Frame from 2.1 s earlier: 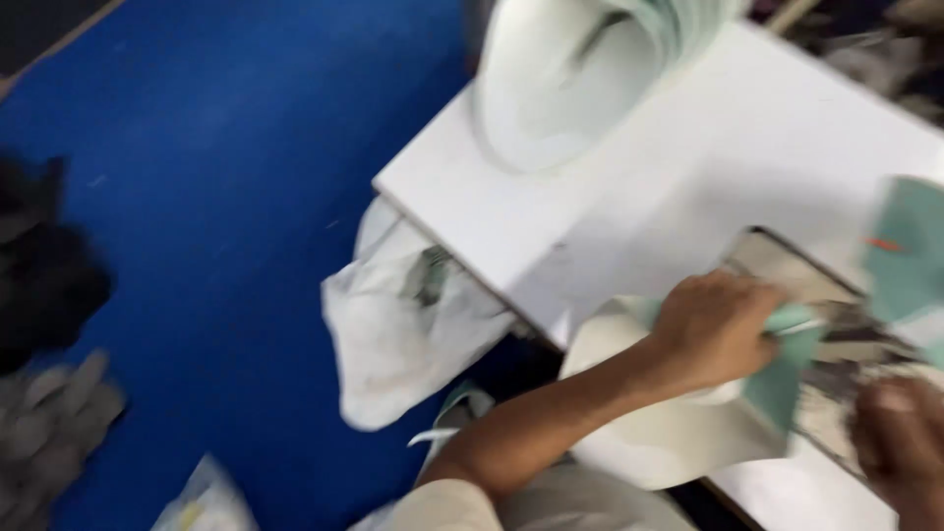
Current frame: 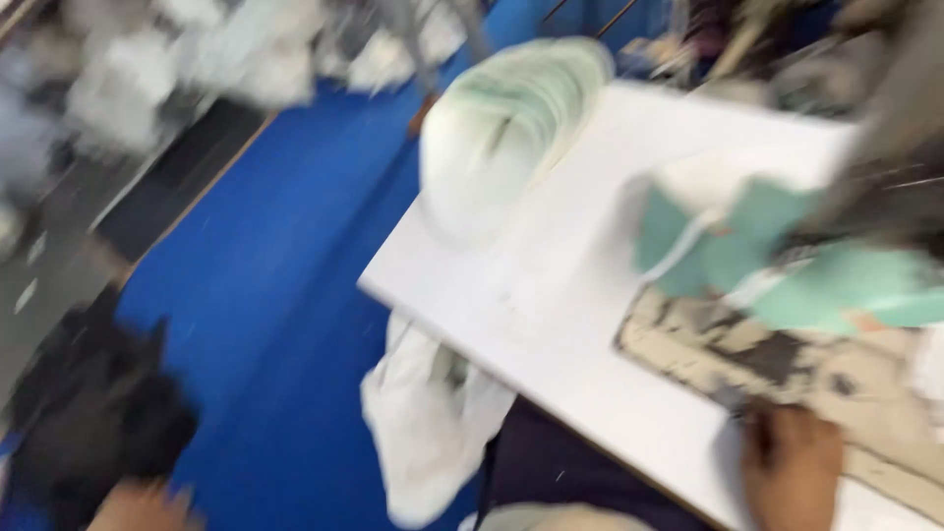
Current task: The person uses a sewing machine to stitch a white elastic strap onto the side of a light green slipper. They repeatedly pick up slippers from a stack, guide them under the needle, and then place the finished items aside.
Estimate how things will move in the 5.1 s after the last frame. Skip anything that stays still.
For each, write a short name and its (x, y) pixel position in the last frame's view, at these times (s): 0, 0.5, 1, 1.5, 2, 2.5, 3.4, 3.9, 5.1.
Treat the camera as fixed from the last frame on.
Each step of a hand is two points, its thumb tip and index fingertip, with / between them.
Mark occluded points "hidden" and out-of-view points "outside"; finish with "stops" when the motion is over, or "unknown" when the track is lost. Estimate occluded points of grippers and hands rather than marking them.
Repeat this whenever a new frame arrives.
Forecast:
light green slipper upper with white lining: (475, 170) (475, 170) (475, 170) (460, 153) (454, 179) (437, 260) (429, 234) (438, 239) (437, 247)
stack of nested green and white slipper uppers: (534, 103) (534, 103) (534, 103) (521, 98) (522, 114) (493, 183) (525, 142) stops
right hand: (756, 421)/(761, 410) (752, 419)/(755, 391) (746, 426)/(747, 397) (744, 426)/(747, 394) (757, 420)/(760, 394) (747, 412)/(749, 385) (774, 397)/(775, 397) (771, 404)/(773, 400) (762, 408)/(764, 396)

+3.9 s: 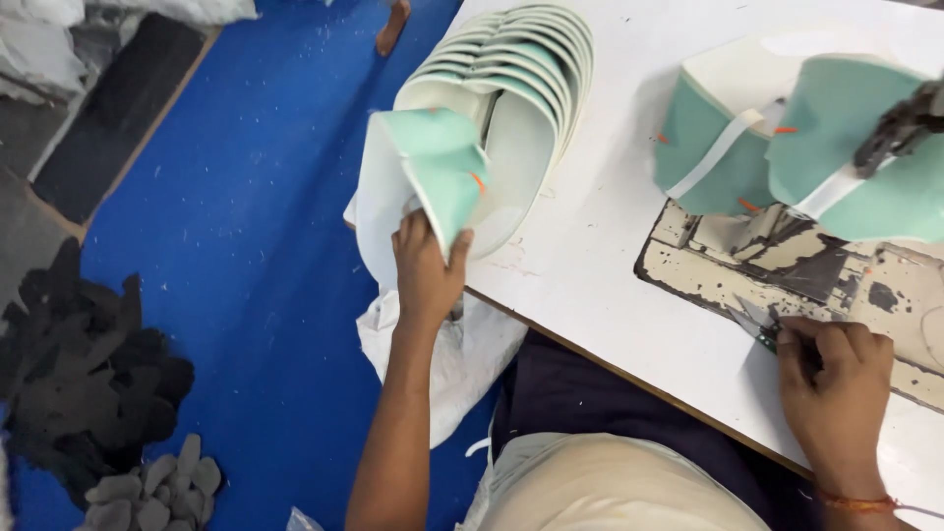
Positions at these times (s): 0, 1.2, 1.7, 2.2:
light green slipper upper with white lining: (419, 189) (418, 198) (449, 180) (452, 162)
left hand: (473, 231)/(454, 207) (499, 208)/(481, 193) (576, 138)/(536, 125) (769, 182)/(799, 231)
right hand: (787, 340)/(790, 336) (780, 349)/(783, 336) (782, 360)/(787, 345) (830, 343)/(876, 316)

